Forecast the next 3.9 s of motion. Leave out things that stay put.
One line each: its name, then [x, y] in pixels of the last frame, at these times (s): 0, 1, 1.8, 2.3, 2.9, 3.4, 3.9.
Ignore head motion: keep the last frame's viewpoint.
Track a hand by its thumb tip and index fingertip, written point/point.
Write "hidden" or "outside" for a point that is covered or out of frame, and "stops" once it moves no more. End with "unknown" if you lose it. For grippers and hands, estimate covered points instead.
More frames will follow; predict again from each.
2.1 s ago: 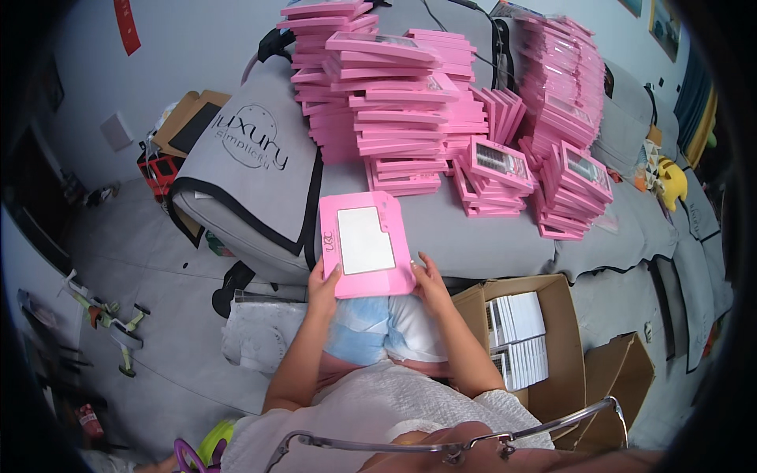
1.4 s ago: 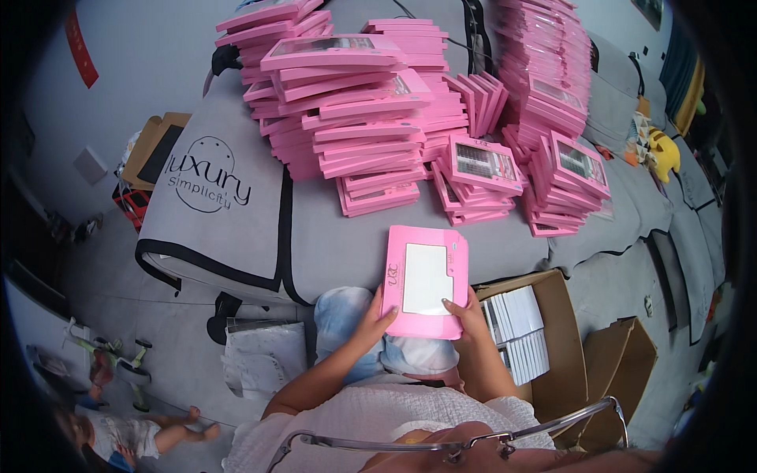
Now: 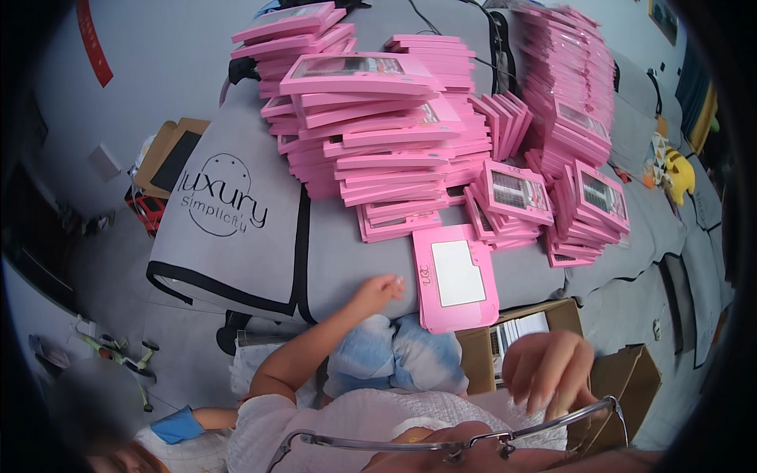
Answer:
pink eyelash box: [358, 71] [356, 72] [366, 100] [370, 274] [368, 253] [365, 262] [354, 268]
left hand: [394, 280]/[400, 278] [242, 284]/[246, 249] [266, 198]/[319, 192] [330, 268]/[318, 238] [329, 251]/[315, 231] [325, 246]/[325, 247] [333, 275]/[328, 268]
right hand: [604, 396]/[547, 408] [425, 115]/[425, 87] [440, 123]/[427, 107] [422, 241]/[442, 204] [398, 243]/[413, 222] [397, 230]/[395, 224] [366, 268]/[363, 254]

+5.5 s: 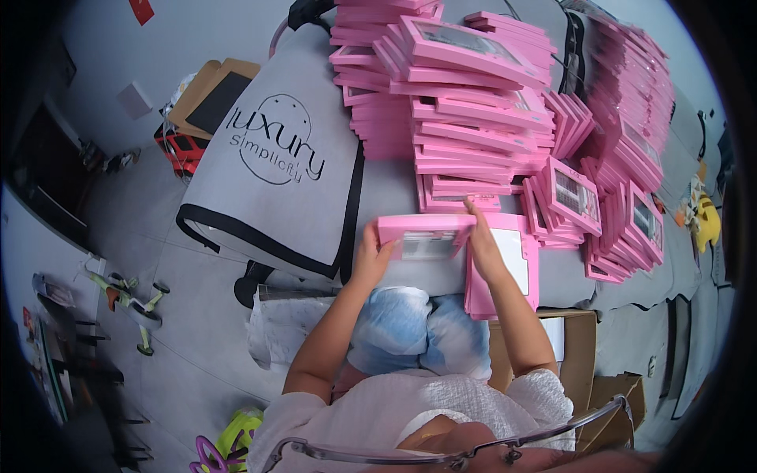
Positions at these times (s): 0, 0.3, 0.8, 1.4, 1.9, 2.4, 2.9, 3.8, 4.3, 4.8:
pink eyelash box: [426, 234] [411, 230] [382, 241] [419, 236] stops
pink eyelash box: [467, 47] [467, 47] [470, 44] [428, 280] [408, 234] [396, 233] [394, 236] [390, 245] [403, 237] [381, 233]
left hand: [396, 238]/[392, 227] [369, 243]/[377, 245] [351, 254]/[355, 249] [387, 236]/[382, 210] [364, 217]/[356, 201] [350, 217]/[354, 214] [357, 244]/[353, 230] [355, 244]/[355, 231] [368, 242]/[357, 223] [352, 231]/[350, 223]
right hand: [460, 231]/[464, 205] [457, 239]/[461, 219] [515, 81]/[508, 53] [471, 261]/[461, 252] [445, 216]/[459, 190] [434, 206]/[433, 198] [383, 246]/[382, 229] [396, 239]/[398, 229] [450, 210]/[446, 191] [474, 76]/[486, 43]

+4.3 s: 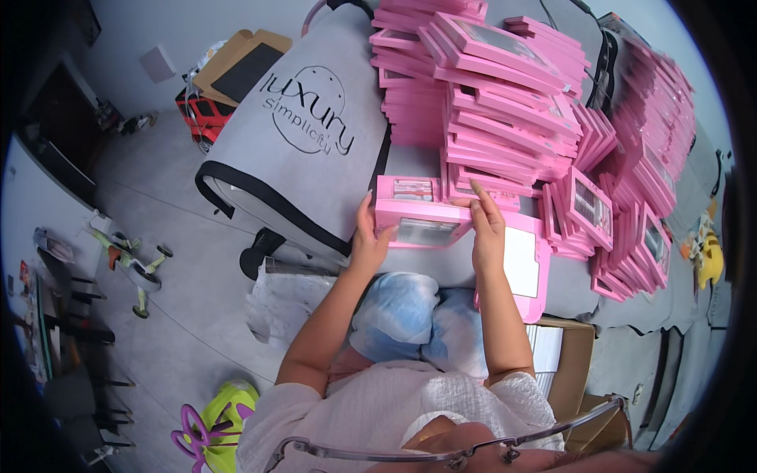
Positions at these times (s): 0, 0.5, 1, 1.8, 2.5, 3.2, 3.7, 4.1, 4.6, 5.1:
pink eyelash box: [423, 222] [397, 218] [403, 211] stops
pink eyelash box: [497, 44] [497, 44] [494, 60] [424, 263] [444, 285] [444, 291] [442, 293] [431, 298] [429, 303] [436, 305]
left hand: [387, 223]/[379, 203] [369, 212]/[368, 204] [387, 214]/[365, 189] [392, 252]/[372, 213] [406, 275]/[403, 261] [405, 273]/[406, 269] [427, 299]/[425, 281] [417, 306]/[412, 292] [424, 314]/[421, 296] [429, 311]/[431, 293]
right hand: [474, 201]/[471, 183] [514, 76]/[528, 47] [510, 85]/[506, 68] [455, 260]/[478, 219] [499, 273]/[492, 258] [488, 285]/[487, 286] [460, 303]/[473, 285] [439, 308]/[439, 290] [436, 302]/[442, 296] [444, 301]/[450, 296]

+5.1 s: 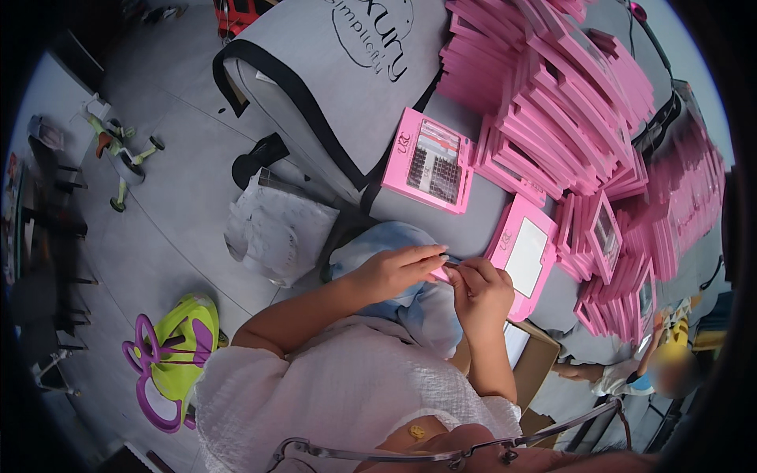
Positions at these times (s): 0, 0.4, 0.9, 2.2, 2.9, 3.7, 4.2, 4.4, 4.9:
pink eyelash box: [444, 273] [469, 285] [447, 237] hidden [435, 167] stops
pink eyelash box: hidden hidden hidden [445, 234] [454, 254] [445, 268] [436, 265] [437, 262] [443, 265]
left hand: [432, 277]/[443, 260] [427, 273]/[437, 254] [409, 218]/[408, 207] [400, 189]/[409, 173] [415, 238]/[416, 221] [426, 270]/[428, 248] [420, 269]/[425, 238] [422, 272]/[429, 245] [417, 267]/[426, 249]
right hand: [452, 272]/[460, 269] [497, 296]/[502, 286] [461, 273]/[492, 241] [465, 293]/[457, 289] [481, 265]/[497, 250] [447, 280]/[459, 260] [435, 276]/[441, 265] [438, 268]/[446, 265] [454, 279]/[461, 267]

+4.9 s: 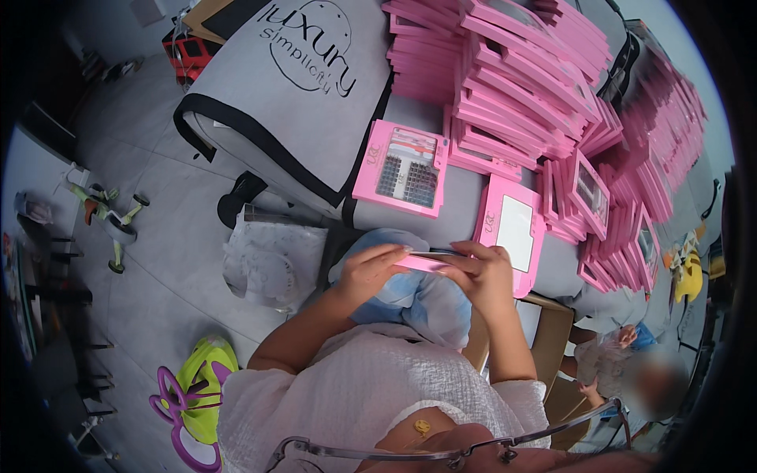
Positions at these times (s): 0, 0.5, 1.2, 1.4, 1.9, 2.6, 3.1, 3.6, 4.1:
pink eyelash box: [426, 261] [437, 262] [392, 169] stops
clear plastic sleeve: hidden hidden hidden hidden [680, 300] [564, 303] [474, 223] [415, 90] [419, 105]
left hand: [405, 268]/[409, 249] [407, 264]/[406, 240] [359, 155]/[354, 134] [347, 180]/[352, 166] [329, 211]/[338, 213] [341, 219]/[347, 222] [379, 274]/[397, 217] [414, 273]/[425, 237] [398, 266]/[410, 258]
right hand: [442, 272]/[447, 259] [479, 258]/[495, 228] [487, 270]/[491, 251] [561, 310]/[576, 297] [666, 302]/[670, 301] [563, 305]/[560, 302] [509, 234]/[496, 215] [444, 121]/[456, 109] [490, 64]/[508, 44]

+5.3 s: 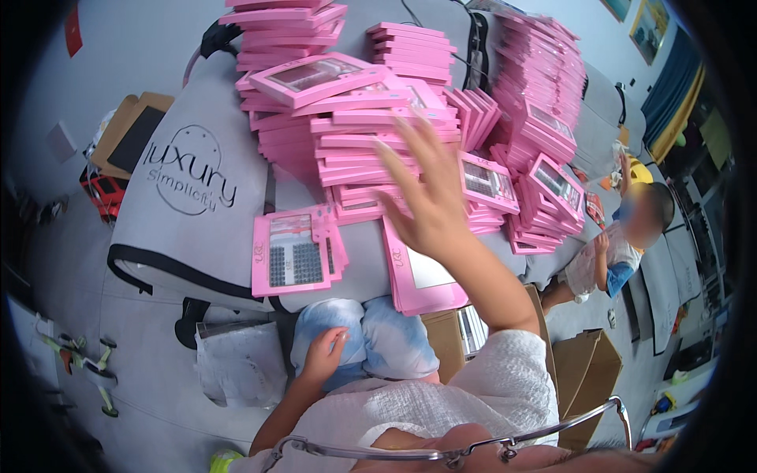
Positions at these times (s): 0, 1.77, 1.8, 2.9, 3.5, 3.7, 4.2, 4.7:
bunch of clear plastic bags: hidden hidden hidden hidden [635, 152] [663, 126] [365, 281] [229, 193]
left hand: [345, 337]/[349, 334] [550, 229]/[563, 201] [552, 229]/[564, 201] [561, 227]/[567, 204] [553, 230]/[566, 201] [557, 238]/[573, 188] [345, 315]/[356, 291] [210, 227]/[198, 205]
right hand: [388, 188]/[388, 140] [595, 259]/[600, 256] [602, 252]/[610, 252] [601, 220]/[605, 221] [636, 184]/[641, 182] [654, 187]/[660, 184] [440, 283]/[434, 274] [293, 200]/[294, 181]

